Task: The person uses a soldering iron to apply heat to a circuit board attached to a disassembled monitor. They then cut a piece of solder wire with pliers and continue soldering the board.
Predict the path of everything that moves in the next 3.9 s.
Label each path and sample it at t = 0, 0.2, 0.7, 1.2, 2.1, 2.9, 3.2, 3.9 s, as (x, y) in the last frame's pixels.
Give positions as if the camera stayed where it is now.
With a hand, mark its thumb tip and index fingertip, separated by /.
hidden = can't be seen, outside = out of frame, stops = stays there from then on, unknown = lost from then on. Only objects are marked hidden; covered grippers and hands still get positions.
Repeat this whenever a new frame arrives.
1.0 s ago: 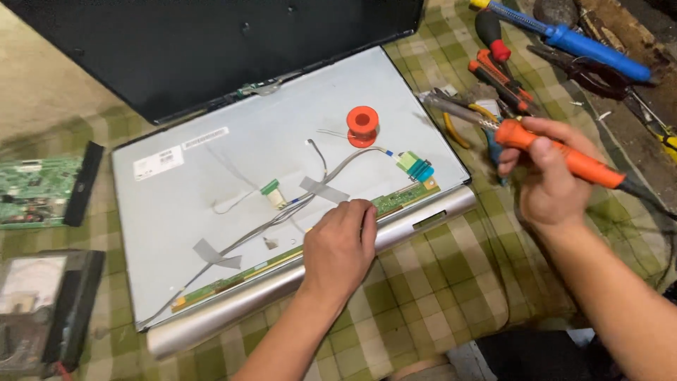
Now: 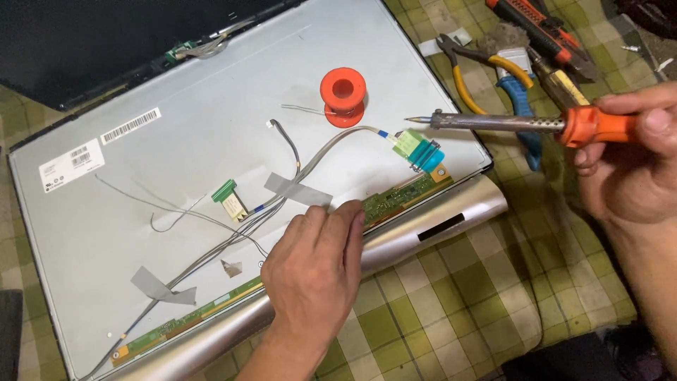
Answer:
orange soldering iron: (592, 126) (577, 138) (557, 145) (549, 150) (550, 152) (556, 153) (554, 154) (556, 164)
thin gray wire: (188, 213) (177, 208) (167, 242) (163, 244) (165, 238) (165, 234) (166, 234) (170, 223)
left hand: (358, 210)/(353, 204) (361, 208)/(358, 206) (366, 220)/(361, 222) (366, 218)/(360, 224) stops
right hand: (651, 117)/(609, 113) (624, 128)/(593, 115) (588, 119)/(559, 128) (580, 126)/(554, 127) (581, 128)/(553, 130) (588, 128)/(556, 132) (586, 131)/(556, 133) (587, 144)/(555, 140)

